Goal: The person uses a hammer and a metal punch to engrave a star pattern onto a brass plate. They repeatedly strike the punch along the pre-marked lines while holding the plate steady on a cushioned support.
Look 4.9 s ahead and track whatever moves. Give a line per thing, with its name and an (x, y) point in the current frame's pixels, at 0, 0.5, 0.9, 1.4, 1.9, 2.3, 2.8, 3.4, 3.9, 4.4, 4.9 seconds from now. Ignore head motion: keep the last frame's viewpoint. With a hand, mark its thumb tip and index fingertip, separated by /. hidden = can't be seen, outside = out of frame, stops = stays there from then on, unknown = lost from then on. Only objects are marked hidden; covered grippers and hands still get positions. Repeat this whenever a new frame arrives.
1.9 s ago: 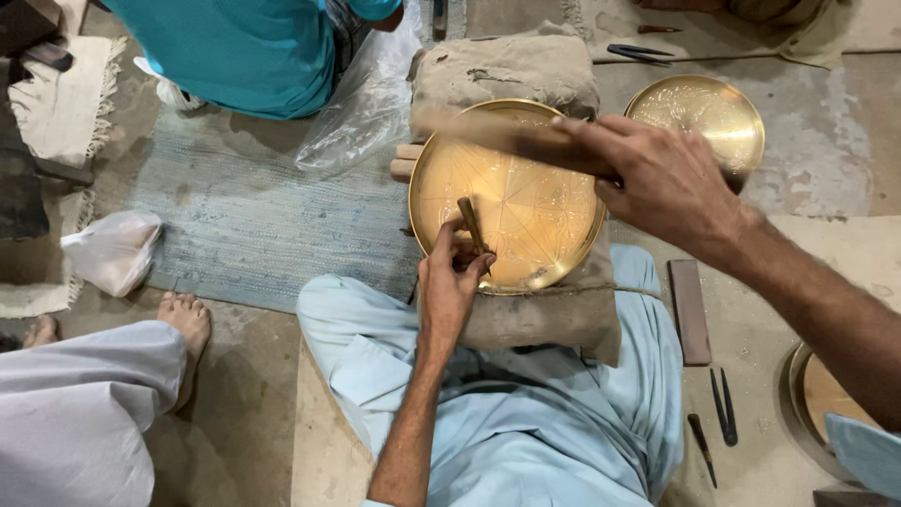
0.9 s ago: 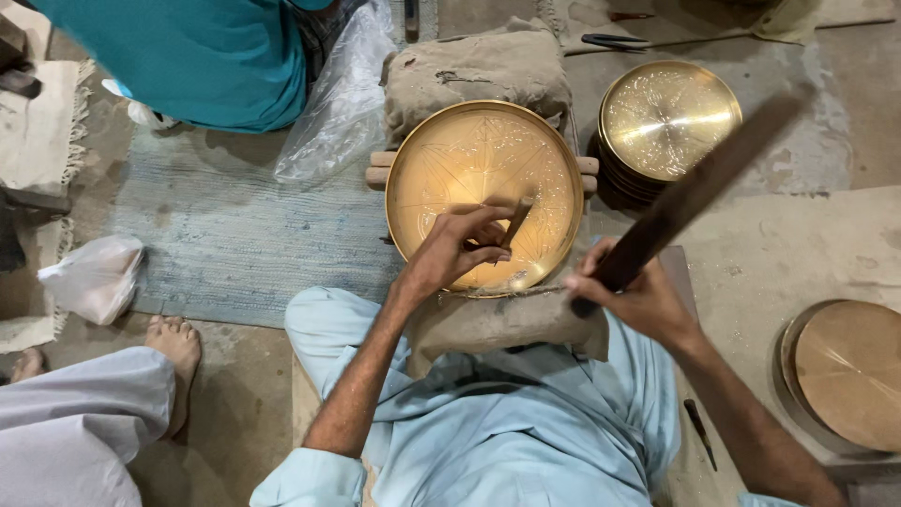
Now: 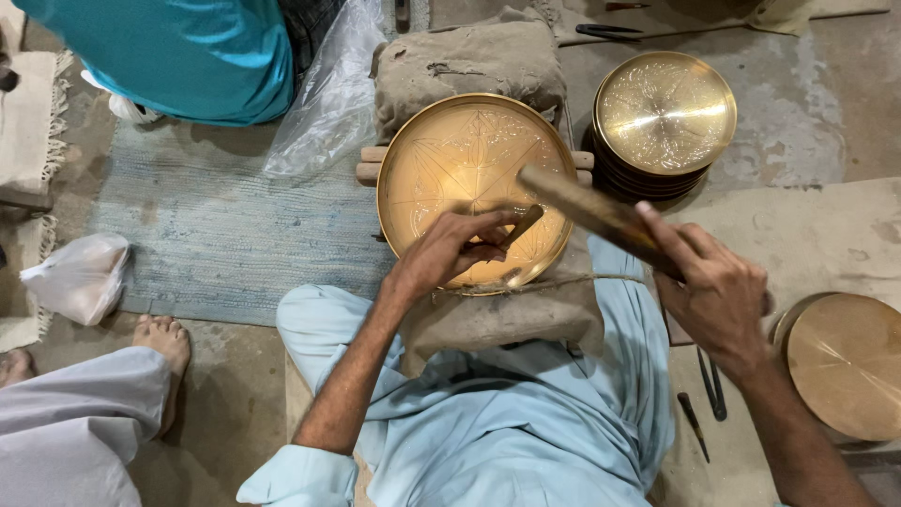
wooden striking stick: (636, 237) (638, 236) (641, 257) (633, 254) (626, 259) (638, 246) (642, 245) (645, 259) (626, 234) (573, 192) (532, 144)
metal punch: (515, 232) (516, 233) (518, 235) (519, 238) (520, 238) (515, 239) (516, 238) (512, 236) (447, 213) (438, 219) (437, 216)
left hand: (502, 256)/(521, 210) (499, 257)/(519, 211) (498, 258)/(521, 214) (501, 260)/(521, 218) (489, 262)/(521, 218) (496, 261)/(518, 221) (496, 263)/(517, 220) (493, 264)/(513, 222) (458, 235)/(439, 194) (455, 237)/(429, 206) (454, 236)/(427, 203)
right hand: (650, 268)/(650, 205) (654, 264)/(647, 203) (647, 277)/(641, 216) (646, 278)/(641, 222) (645, 288)/(639, 226) (640, 284)/(649, 224) (643, 286)/(648, 225) (643, 292)/(633, 232) (644, 278)/(637, 213) (602, 222)/(574, 158) (562, 169)/(515, 110)

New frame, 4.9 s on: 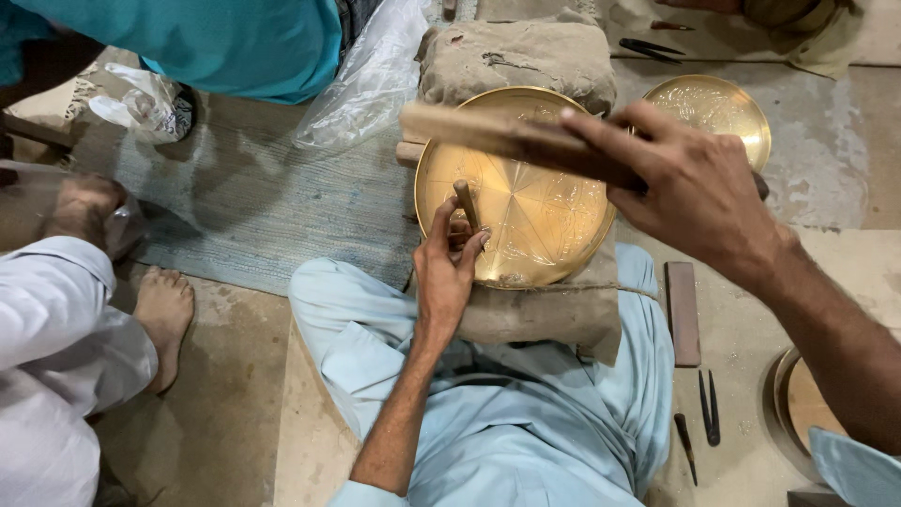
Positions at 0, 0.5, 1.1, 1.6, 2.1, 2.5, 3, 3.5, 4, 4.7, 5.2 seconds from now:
wooden striking stick: (584, 152) (608, 149) (574, 137) (584, 139) (572, 139) (619, 159) (626, 168) (628, 174) (638, 203) (671, 224) (660, 244)
metal punch: (469, 213) (470, 211) (474, 215) (472, 217) (475, 216) (476, 217) (480, 220) (484, 220) (530, 220) (546, 232) (546, 236)
left hand: (484, 235)/(461, 198) (488, 237)/(462, 201) (491, 240)/(469, 205) (487, 240)/(464, 204) (491, 243)/(467, 208) (493, 242)/(466, 204) (494, 243)/(470, 206) (494, 247)/(473, 209) (524, 246)/(532, 200) (529, 256)/(551, 214) (527, 257)/(552, 216)
right hand: (610, 181)/(573, 115) (607, 150)/(558, 111) (611, 166)/(566, 105) (608, 171)/(573, 108) (610, 162)/(563, 111) (608, 161)/(558, 133) (626, 170)/(568, 132) (622, 183)/(581, 140) (660, 258)/(671, 209) (674, 277)/(687, 242) (672, 279)/(682, 248)

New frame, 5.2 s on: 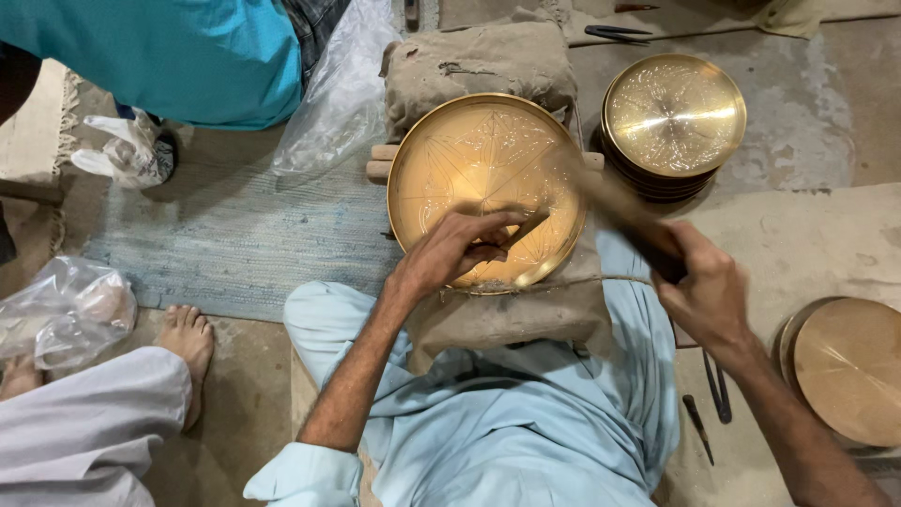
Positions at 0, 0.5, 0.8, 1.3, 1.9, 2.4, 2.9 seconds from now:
wooden striking stick: (636, 228) (631, 235) (643, 234) (635, 245) (637, 250) (610, 223) (613, 190)
metal punch: (520, 234) (518, 232) (518, 233) (518, 237) (482, 215) stops
left hand: (504, 256)/(524, 214) (500, 256)/(521, 211) (501, 260)/(520, 215) (498, 260)/(523, 218) (480, 239)/(483, 193) (483, 244)/(481, 200) (479, 242)/(485, 201)
right hand: (652, 262)/(658, 231) (660, 271)/(654, 234) (652, 269)/(653, 235) (653, 271)/(654, 239) (662, 290)/(658, 251) (624, 274)/(633, 215) (634, 252)/(622, 179)

